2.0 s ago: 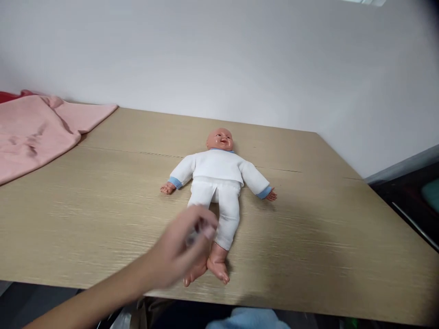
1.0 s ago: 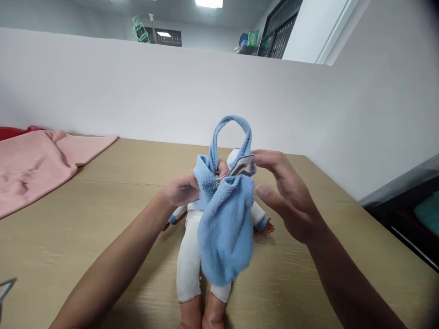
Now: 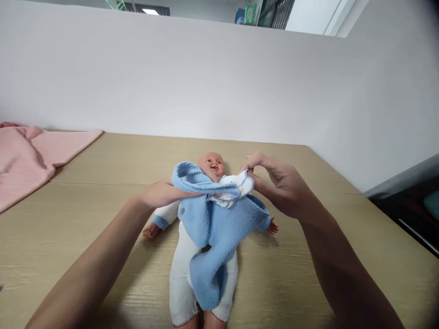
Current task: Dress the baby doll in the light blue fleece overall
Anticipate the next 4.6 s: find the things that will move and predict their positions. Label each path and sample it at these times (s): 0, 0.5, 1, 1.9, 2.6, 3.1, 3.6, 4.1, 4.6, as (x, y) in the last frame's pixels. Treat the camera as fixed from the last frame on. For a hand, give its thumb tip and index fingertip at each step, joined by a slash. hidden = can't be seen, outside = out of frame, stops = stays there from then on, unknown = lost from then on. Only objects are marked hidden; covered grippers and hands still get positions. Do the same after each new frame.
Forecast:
light blue fleece overall: (221, 222) (231, 215) (230, 231) (225, 217) (222, 224) (224, 210) (224, 232) (202, 307) outside
left hand: (210, 192)/(214, 193) (196, 179)/(200, 154) (233, 222)/(234, 196) (214, 188)/(223, 187) (193, 219)/(186, 227) (179, 236)/(188, 214) unknown
right hand: (241, 176)/(238, 177) (252, 157)/(256, 159) (243, 180)/(242, 177) (232, 218)/(218, 201) (244, 247)/(216, 222) (234, 231)/(204, 197) (251, 251)/(235, 241) (183, 293)/(197, 310) outside

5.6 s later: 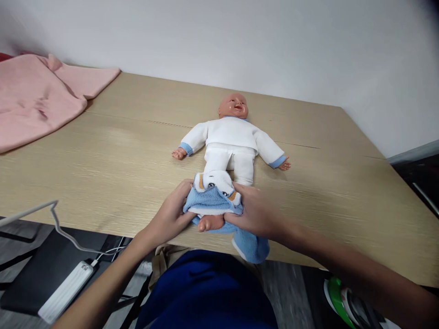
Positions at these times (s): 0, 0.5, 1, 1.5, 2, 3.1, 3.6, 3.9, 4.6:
light blue fleece overall: (219, 206) (230, 196) (231, 206) (252, 206) (259, 202) (250, 200) (253, 195) (251, 190) (246, 192)
right hand: (226, 210)/(222, 202) (229, 207)/(224, 190) unknown

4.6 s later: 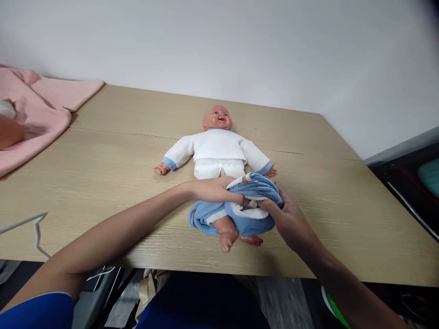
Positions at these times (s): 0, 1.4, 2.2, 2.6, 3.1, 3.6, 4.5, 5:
light blue fleece overall: (233, 206) (234, 228) (231, 209) (237, 209) (243, 204) (234, 201) (219, 189) (218, 184)
left hand: (249, 209)/(251, 206) (239, 227)/(261, 205) (252, 217)/(246, 213) (254, 225)/(256, 204) (261, 199)/(248, 193) (227, 208)/(214, 194) (200, 176)/(200, 172) (204, 165)/(199, 165)
right hand: (255, 197)/(253, 186) (253, 244)/(259, 225) (255, 210)/(251, 198) (265, 223)/(248, 201) (269, 190)/(251, 186) (248, 181)/(248, 184) (230, 164)/(229, 163) (231, 159)/(230, 161)

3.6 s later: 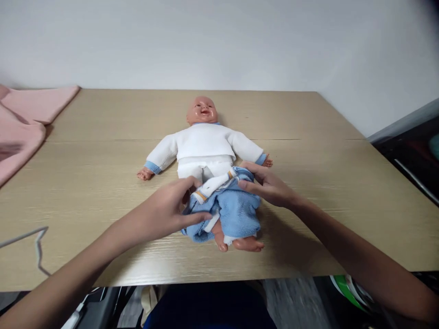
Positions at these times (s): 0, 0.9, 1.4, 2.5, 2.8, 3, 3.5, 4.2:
light blue fleece overall: (223, 203) (206, 192) (207, 185) (204, 180) (204, 178) (203, 178) (209, 173) (209, 171)
baby doll in white clothes: (205, 159) (200, 158) (206, 157) (205, 156) (205, 153) (204, 154) (208, 152) (208, 150)
left hand: (214, 213)/(201, 198) (183, 179)/(185, 174) (188, 167)/(184, 167) (188, 147)/(184, 149) (189, 144)/(190, 149) (182, 157)/(189, 154) (185, 149)/(189, 154) (187, 142)/(190, 145)
right hand: (236, 180)/(238, 181) (215, 162)/(215, 160) (219, 155)/(219, 157) (228, 149)/(230, 155) (225, 143)/(230, 155) (224, 160)/(228, 164) (228, 144)/(231, 150) (222, 140)/(224, 145)

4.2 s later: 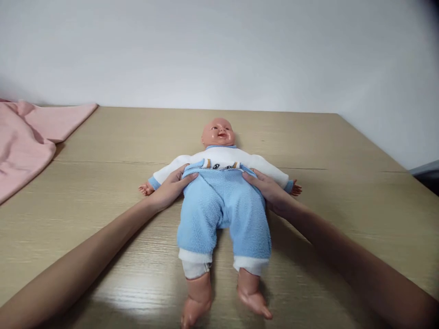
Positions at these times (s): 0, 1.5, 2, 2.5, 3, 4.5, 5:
light blue fleece overall: (223, 208) (232, 207) (227, 207) (216, 207) (223, 213) (195, 207) (200, 213)
baby doll in white clothes: (222, 183) (227, 185) (224, 183) (218, 183) (221, 189) (217, 191) (213, 195)
left hand: (200, 174)/(201, 175) (199, 185)/(203, 185) unknown
right hand: (239, 173)/(240, 176) (256, 184)/(258, 196) (261, 182)/(262, 199) (260, 186)/(242, 194) (262, 198)/(261, 196) (171, 175)/(162, 175) (188, 174)/(178, 174)

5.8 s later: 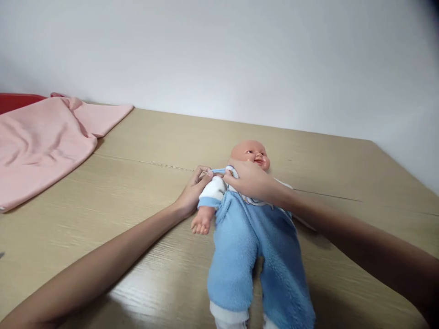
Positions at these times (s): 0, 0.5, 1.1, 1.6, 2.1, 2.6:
light blue fleece overall: (257, 241) (260, 246) (264, 251) (262, 252) (260, 251) (253, 257)
baby doll in white clothes: (252, 215) (254, 216) (256, 220) (255, 220) (256, 219) (246, 225)
left hand: (218, 173)/(211, 175) (225, 177)/(225, 177) (219, 207)/(215, 191) (202, 206)/(199, 195) (216, 201)/(217, 182) (289, 214)/(286, 204)
right hand: (227, 173)/(231, 179) (223, 175)/(230, 179) (228, 180)/(231, 178) (240, 175)/(237, 180) (276, 206)/(274, 207) (310, 227)/(311, 203)

